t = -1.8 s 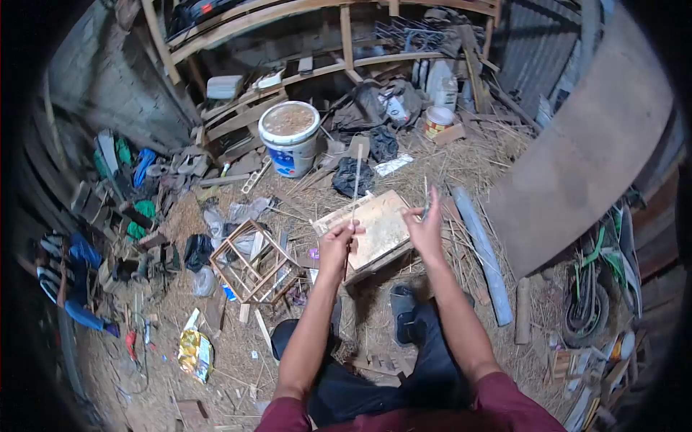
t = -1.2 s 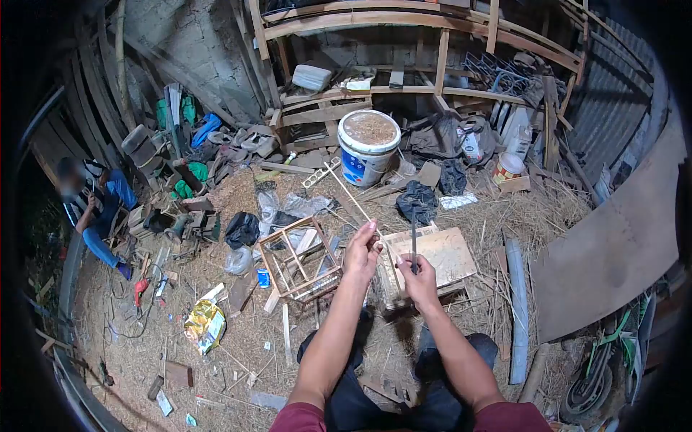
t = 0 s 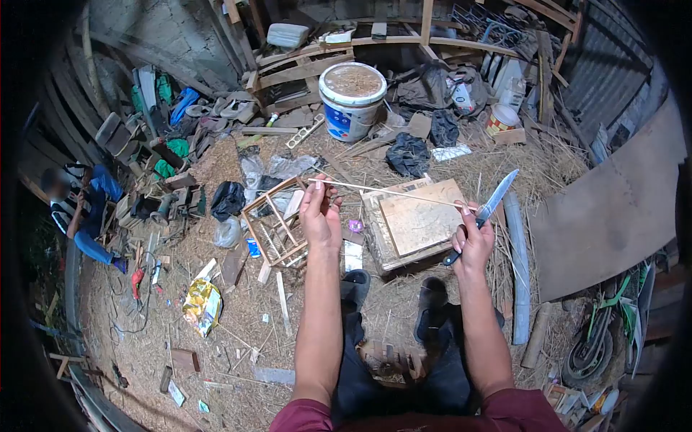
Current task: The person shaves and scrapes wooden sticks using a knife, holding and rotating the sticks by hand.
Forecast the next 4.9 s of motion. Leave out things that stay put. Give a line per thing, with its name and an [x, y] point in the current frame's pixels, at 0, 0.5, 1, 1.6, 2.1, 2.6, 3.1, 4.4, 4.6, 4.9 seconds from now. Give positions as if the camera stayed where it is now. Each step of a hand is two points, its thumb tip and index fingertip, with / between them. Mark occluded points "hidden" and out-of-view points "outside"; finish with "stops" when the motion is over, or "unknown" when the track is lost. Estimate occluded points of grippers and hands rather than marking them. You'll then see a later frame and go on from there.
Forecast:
thin wooden stick: [391, 193] [415, 201] [453, 212] [474, 238] [451, 261] [445, 284] [483, 282] [484, 282] [471, 301] [475, 288]
black-handled knife: [483, 215] [500, 221] [521, 223] [515, 211] [497, 269] [482, 279] [477, 290] [474, 292] [489, 284] [486, 290]
left hand: [317, 184]/[320, 175] [327, 188]/[338, 185] [389, 215]/[391, 214] [453, 261]/[456, 274] [435, 286]/[439, 296] [436, 292]/[440, 305] [474, 295]/[465, 306] [463, 308]/[454, 315] [444, 329]/[437, 336] [449, 313]/[441, 327]
right hand: [468, 208]/[471, 205] [486, 213]/[485, 213] [510, 208]/[510, 207] [500, 204]/[500, 203] [492, 276]/[491, 278] [486, 295]/[488, 289] [495, 303]/[492, 304] [491, 300]/[490, 303] [499, 300]/[498, 302] [499, 304]/[497, 305]

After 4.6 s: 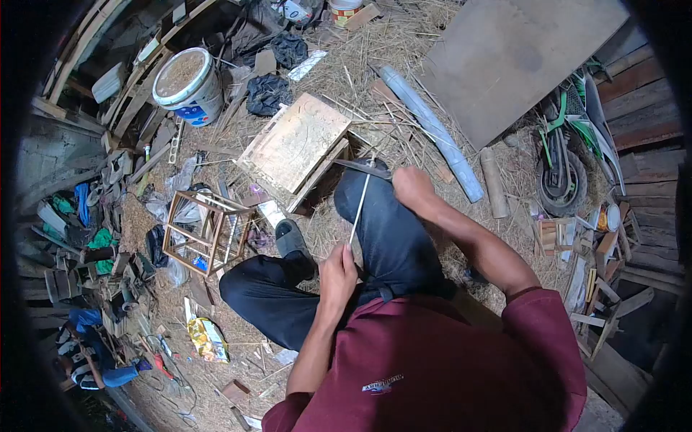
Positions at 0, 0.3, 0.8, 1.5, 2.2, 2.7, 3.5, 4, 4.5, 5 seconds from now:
thin wooden stick: [360, 205] [357, 190] [380, 173] [364, 194] [365, 204] [372, 172] [347, 178] [371, 170] [352, 213] [376, 171]
black-handled knife: [381, 173] [382, 181] [385, 181] [379, 188] [382, 171] [373, 189] [390, 180] [375, 195] [405, 172] [380, 188]
left hand: [347, 247]/[348, 256] [343, 229]/[348, 244] [364, 209]/[366, 225] [346, 234]/[352, 252] [348, 246]/[353, 263] [362, 193]/[363, 206] [341, 217]/[349, 228] [361, 210]/[366, 221] [336, 261]/[341, 277] [368, 208]/[373, 218]
right hand: [401, 183]/[403, 185] [404, 188]/[403, 188] [410, 184]/[410, 184] [403, 196]/[404, 194] [404, 182]/[403, 183] [401, 193]/[402, 191] [406, 189]/[405, 188] [400, 193]/[401, 194] [425, 190]/[424, 189] [405, 194]/[406, 194]

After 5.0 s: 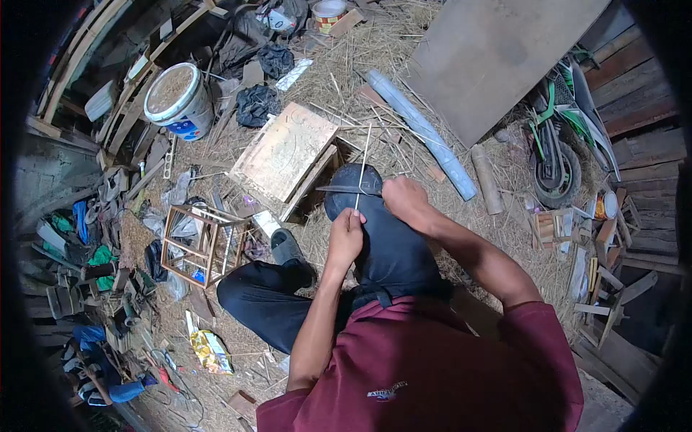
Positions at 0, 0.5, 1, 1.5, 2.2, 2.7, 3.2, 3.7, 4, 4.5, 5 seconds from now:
thin wooden stick: [362, 175] [353, 227] [353, 187] [359, 179] [340, 245] [359, 183] [360, 216] [354, 189] [368, 174] [362, 227] [363, 178]
black-handled knife: [368, 191] [381, 172] [353, 200] [364, 202] [386, 174] [363, 192] [378, 184] [364, 198] [369, 186] [391, 168] [370, 184]
left hand: [356, 212]/[362, 222] [343, 273]/[350, 286] [347, 222]/[349, 223] [356, 216]/[356, 218] [331, 294]/[331, 291] [357, 204]/[365, 212] [346, 258]/[354, 268] [346, 220]/[358, 229] [359, 207]/[366, 214] [349, 274]/[354, 284] [357, 204]/[360, 213]
right hand: [392, 196]/[394, 196] [405, 186]/[406, 188] [377, 199]/[381, 201] [385, 198]/[389, 198] [408, 188]/[409, 187] [389, 195]/[391, 194] [401, 186]/[401, 186] [389, 196]/[392, 197] [394, 187]/[395, 188] [413, 183]/[413, 183] [394, 189]/[395, 189]

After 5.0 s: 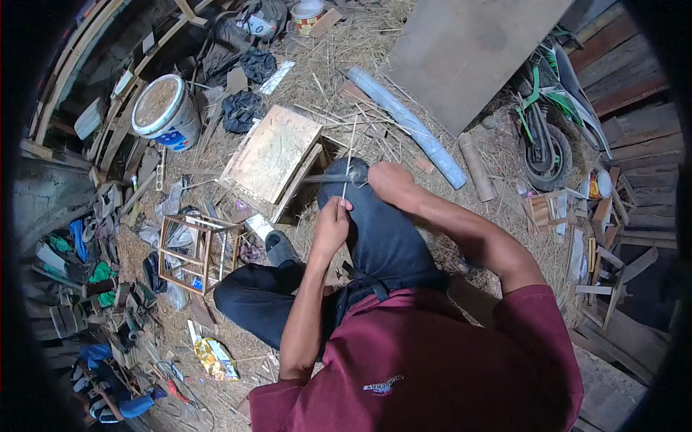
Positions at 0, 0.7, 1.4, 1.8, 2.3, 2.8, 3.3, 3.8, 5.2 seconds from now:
thin wooden stick: [347, 173] [349, 217] [349, 194] [347, 219] [359, 188] [338, 233] [353, 201] [348, 237] [350, 219]
black-handled knife: [355, 178] [372, 165] [363, 188] [373, 165] [367, 176] [381, 162] [360, 191] [373, 167] [377, 163]
left hand: [342, 199]/[347, 207] [338, 266]/[344, 276] [350, 194]/[356, 204] [342, 240]/[349, 251] [354, 202]/[360, 213] [335, 259]/[342, 271] [350, 201]/[358, 210] [343, 243]/[351, 255] [345, 241]/[352, 250]
right hand: [379, 181]/[380, 182] [396, 177]/[396, 177] [389, 188]/[389, 186] [397, 176]/[397, 176] [391, 182]/[391, 181] [401, 177]/[402, 176] [384, 185]/[385, 185] [395, 177]/[395, 177] [400, 175]/[401, 176]

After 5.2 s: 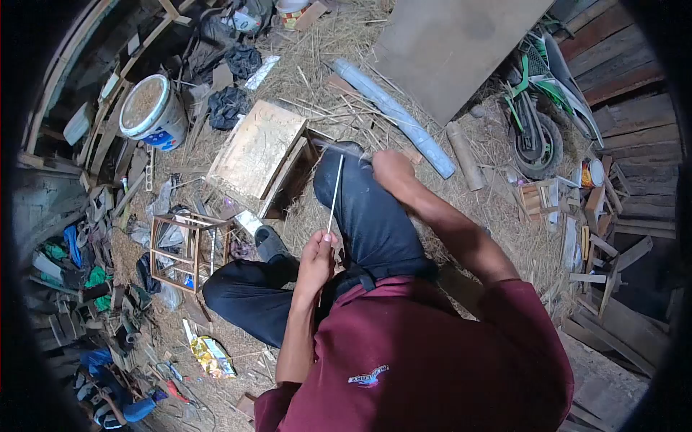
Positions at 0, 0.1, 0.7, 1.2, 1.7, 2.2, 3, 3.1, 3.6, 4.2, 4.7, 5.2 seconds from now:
thin wooden stick: [332, 212] [315, 218] [324, 192] [301, 226] [322, 210] [305, 226] [331, 216] [322, 224] [333, 180] [295, 228] [187, 193] [163, 200]
black-handled knife: [360, 154] [363, 150] [339, 177] [353, 162] [342, 169] [360, 158] [364, 159] [367, 155] [342, 184] [371, 150] [279, 164] [218, 147]
left hand: [328, 234]/[335, 243] [313, 245]/[320, 256] [323, 203]/[330, 213] [300, 247]/[309, 257] [321, 211]/[328, 222] [304, 248]/[313, 258] [326, 243]/[331, 250] [319, 249]/[326, 255] [329, 196]/[330, 199] [296, 259]/[302, 264] [190, 198]/[196, 186] [155, 204]/[159, 196]
right hand: [384, 166]/[385, 166] [387, 161]/[387, 163] [363, 176]/[365, 175] [374, 172]/[374, 171] [366, 175]/[367, 175] [381, 171]/[382, 170] [380, 172]/[382, 173] [386, 168]/[386, 167] [369, 181]/[369, 181] [385, 166]/[388, 166] [260, 179]/[275, 178] [209, 174]/[216, 176]

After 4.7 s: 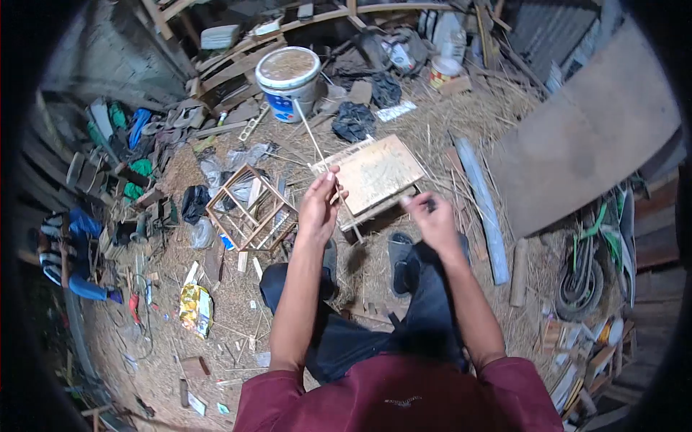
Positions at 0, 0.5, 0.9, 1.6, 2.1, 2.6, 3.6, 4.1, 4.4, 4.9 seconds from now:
thin wooden stick: [327, 168] [293, 157] [325, 155] [339, 152] stops
black-handled knife: [425, 200] [375, 153] [410, 148] [424, 150] [427, 152] [426, 152] [425, 154] stops
left hand: [329, 175]/[336, 169] [282, 155]/[288, 151] [260, 168]/[271, 160] [276, 163]/[282, 157] [277, 167]/[285, 160] [274, 169]/[281, 161] [279, 166]/[283, 154] stops
right hand: [405, 201]/[413, 208] [353, 168]/[355, 173] [392, 145]/[392, 150] [406, 142]/[408, 140] [411, 142]/[412, 139] [413, 144]/[407, 142] stops

